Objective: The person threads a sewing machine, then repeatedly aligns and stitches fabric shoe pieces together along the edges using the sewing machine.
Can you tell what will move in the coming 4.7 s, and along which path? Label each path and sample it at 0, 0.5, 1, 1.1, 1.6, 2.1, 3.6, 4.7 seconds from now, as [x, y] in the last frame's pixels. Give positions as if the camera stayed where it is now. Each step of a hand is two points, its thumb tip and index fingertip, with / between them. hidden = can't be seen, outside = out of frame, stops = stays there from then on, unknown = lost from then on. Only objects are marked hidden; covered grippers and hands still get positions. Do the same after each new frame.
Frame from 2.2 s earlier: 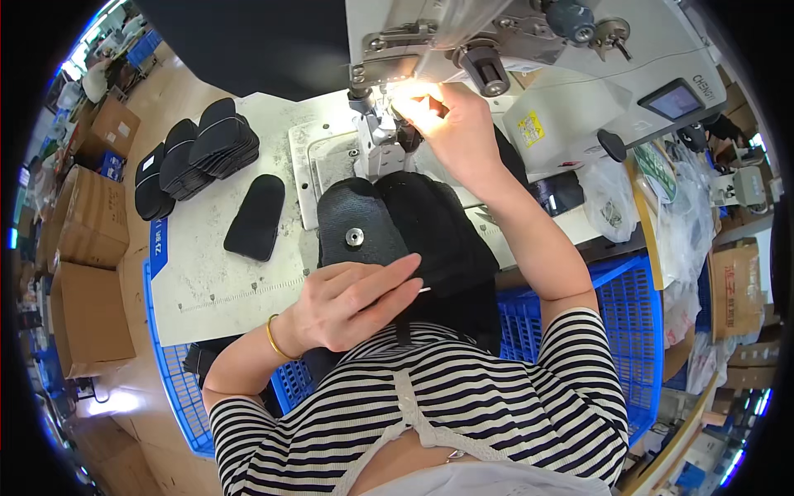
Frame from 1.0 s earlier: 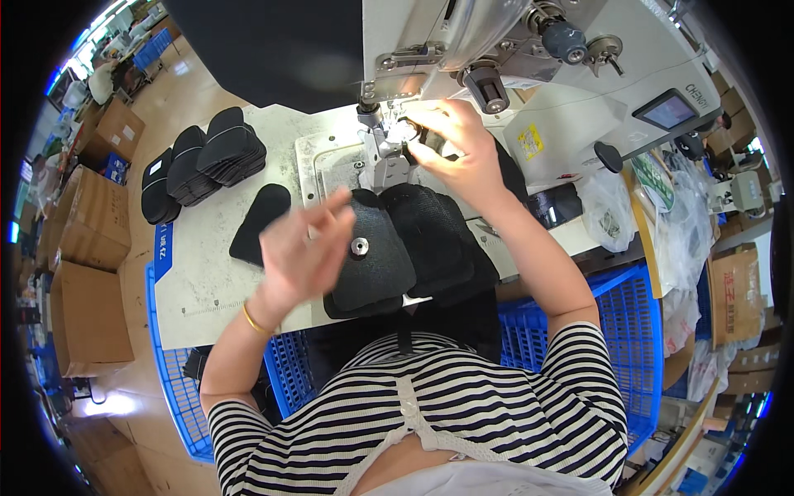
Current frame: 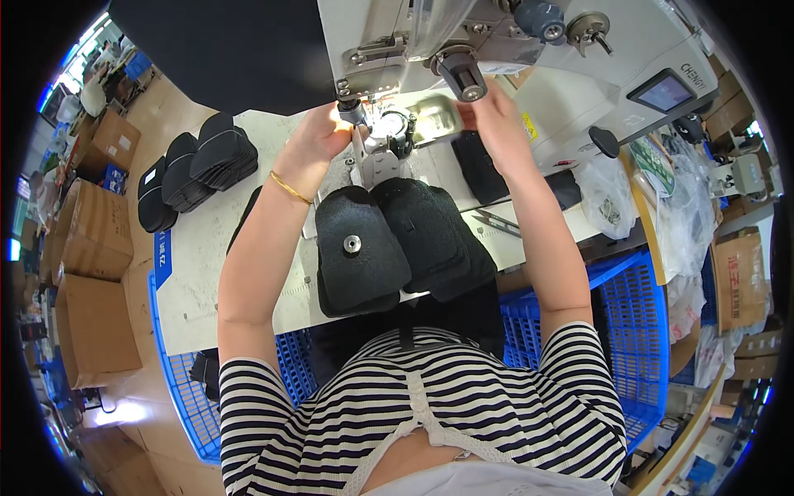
silver metal bobbin: [352, 244] [440, 168] [596, 53] [602, 52] [607, 45] stops
metal bobbin housing cover: [435, 120] [399, 124] stops
left hand: [336, 88]/[361, 88] [305, 112]/[298, 100] [567, 67]/[571, 82] [568, 54]/[571, 79] [564, 57]/[559, 82] [550, 87]/[547, 94] [579, 69]/[587, 78] [577, 143]/[584, 139]
right hand: [465, 83]/[455, 87] [354, 252]/[351, 242] [587, 65]/[607, 49] [587, 63]/[611, 47] [643, 58]/[678, 49] [612, 87]/[609, 76] [580, 118]/[590, 111] [609, 44]/[609, 36]

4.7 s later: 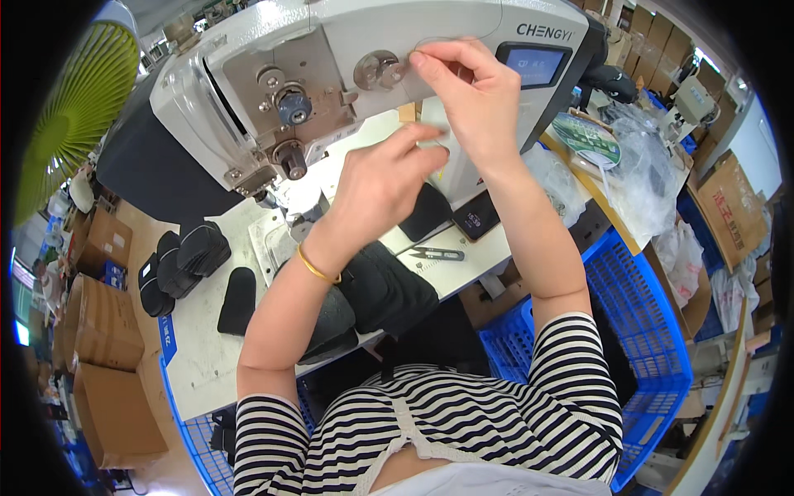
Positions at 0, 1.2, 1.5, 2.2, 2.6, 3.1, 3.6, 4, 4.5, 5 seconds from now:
dark metal thread snips: [438, 254] [469, 156] [406, 87] hidden hidden hidden hidden hidden hidden hidden
black fabric shoe tongue piece: [237, 301] [237, 301] [237, 301] [237, 301] [242, 301] [235, 291] [271, 254] [268, 236] [268, 234] [267, 222]
left hand: [432, 160]/[436, 153] [400, 185]/[405, 183] [410, 192]/[416, 190] [314, 450]/[318, 445] [230, 295]/[217, 294] [240, 287]/[221, 264] [267, 242]/[273, 236] [255, 202]/[265, 202] [245, 203]/[240, 198] [287, 253]/[282, 235]
right hand: [417, 62]/[418, 54] [461, 141]/[451, 144] [408, 99]/[416, 106] [340, 196]/[337, 188] [360, 181]/[354, 165] [357, 176]/[348, 160] [318, 261]/[316, 267] [298, 230]/[299, 240] [296, 229]/[297, 240] [296, 268]/[281, 244]

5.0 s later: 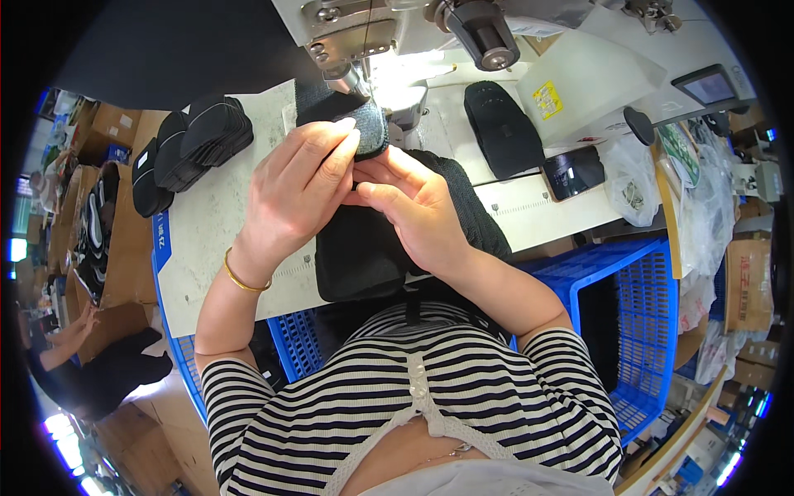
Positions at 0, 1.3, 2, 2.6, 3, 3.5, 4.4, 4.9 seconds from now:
black fabric shoe tongue piece: [340, 114] [311, 95] [316, 136] [325, 149] [315, 127] [272, 112] [328, 117] [318, 97]
left hand: [351, 161]/[355, 137] [345, 136]/[353, 106] [337, 170]/[362, 134] [353, 218]/[373, 187] [348, 173]/[364, 144] [337, 136]/[352, 110] [319, 131]/[319, 85] [312, 128]/[309, 71]
right hand: [364, 187]/[344, 146] [342, 163]/[336, 103] [362, 175]/[343, 153] [385, 187]/[375, 203] [390, 152]/[374, 171] [383, 135]/[367, 147] [368, 140]/[355, 146] [367, 146]/[356, 143]

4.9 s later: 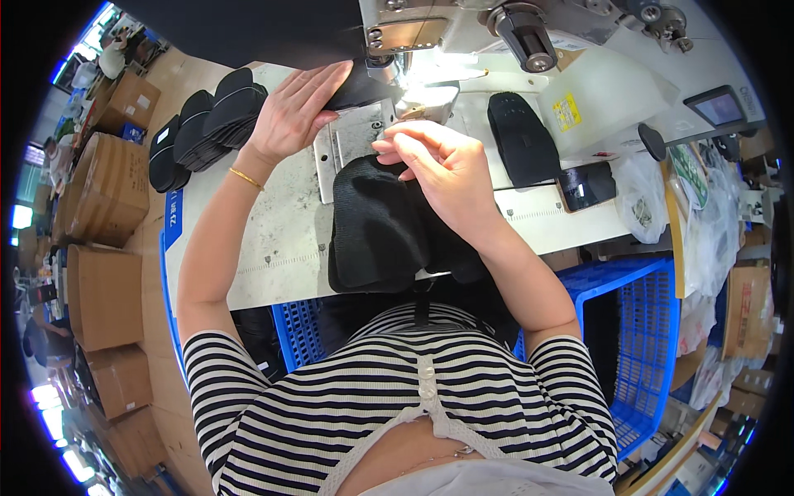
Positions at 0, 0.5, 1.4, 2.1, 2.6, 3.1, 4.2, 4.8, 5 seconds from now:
black fabric shoe tongue piece: [354, 87] [366, 78] [349, 90] [360, 114] [356, 94] [353, 114] hidden hidden hidden
black fabric shoe tongue piece: [377, 223] [377, 223] [377, 223] [377, 223] [377, 223] [377, 223] [344, 211] [356, 184] [356, 179]
black mesh shoe tongue piece: [447, 236] [447, 236] [447, 236] [447, 236] [447, 236] [440, 206] [472, 164] [375, 172] [376, 168]
left hand: [342, 117]/[345, 62] [344, 90]/[344, 62] [359, 124]/[388, 109] [389, 169]/[409, 135] [391, 141]/[399, 114] [344, 54]/[355, 58] [326, 186]/[332, 160] [328, 166]/[321, 141] [329, 161]/[321, 131]
right hand: [397, 139]/[385, 135] [395, 144]/[384, 138] [360, 140]/[351, 153] [403, 148]/[390, 161] [404, 130]/[389, 147] [438, 210]/[462, 168] [516, 161]/[535, 132] [432, 219]/[436, 207] [433, 218]/[433, 197]

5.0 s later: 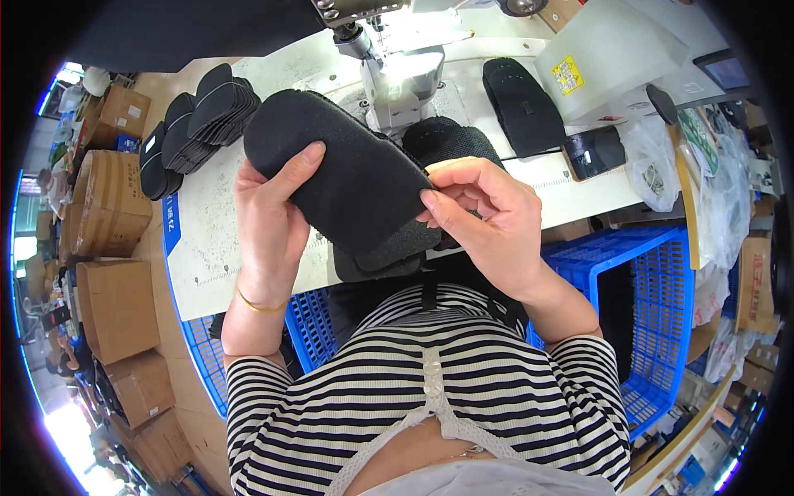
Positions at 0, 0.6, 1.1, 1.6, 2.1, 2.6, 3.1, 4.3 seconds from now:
black fabric shoe tongue piece: [337, 169] [341, 99] [354, 100] [355, 84] [342, 67] [321, 61] [329, 91] [322, 109]
black mesh shoe tongue piece: [360, 154] hidden hidden hidden hidden hidden [354, 114] hidden
left hand: [310, 151]/[299, 120] [327, 42]/[316, 31] [357, 121]/[345, 74] [351, 144]/[370, 109] [347, 127]/[365, 91] [358, 113]/[368, 84] [319, 124]/[344, 89] [367, 162]/[382, 128]
right hand: [429, 202]/[427, 178] [401, 114]/[389, 122] [395, 118]/[381, 119] [381, 152]/[358, 116] [368, 140]/[348, 93] [368, 141]/[354, 82] [376, 129]/[363, 91] [409, 135]/[391, 150]

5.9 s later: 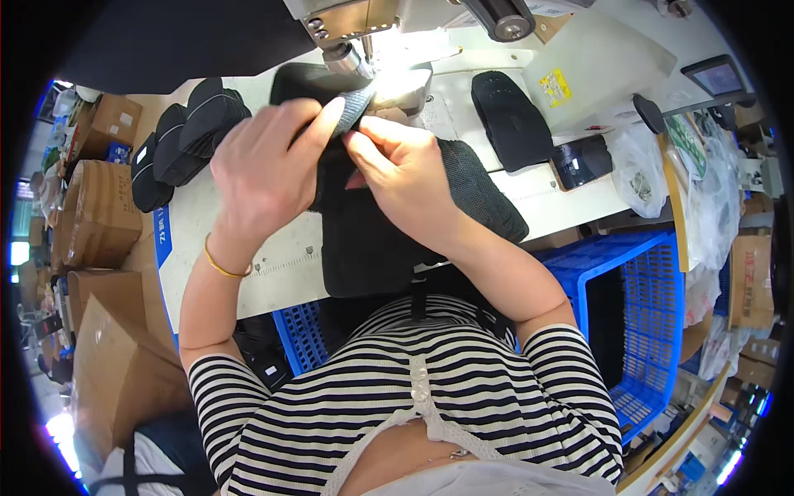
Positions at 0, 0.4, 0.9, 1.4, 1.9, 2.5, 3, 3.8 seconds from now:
black fabric shoe tongue piece: [320, 102] [327, 128] [322, 105] [338, 124] hidden hidden hidden hidden
black fabric shoe tongue piece: [370, 233] [370, 233] [370, 233] [370, 233] [370, 233] [343, 211] [368, 233] [315, 201]
black mesh shoe tongue piece: [469, 193] [469, 193] [469, 193] [469, 193] [433, 192] [453, 149] [449, 153] [356, 170]
left hand: [299, 134]/[330, 99] [328, 186]/[357, 142] [348, 159]/[362, 117] [345, 150]/[349, 106] [264, 54]/[272, 46] [331, 180]/[331, 155] [359, 207]/[344, 175] [295, 151]/[292, 130]
right hand: [345, 137]/[351, 158] [368, 156]/[360, 169] [376, 137]/[359, 148] [388, 139]/[378, 144] [426, 192]/[454, 152] [486, 154]/[507, 126] [482, 139]/[503, 107] [406, 189]/[389, 179]

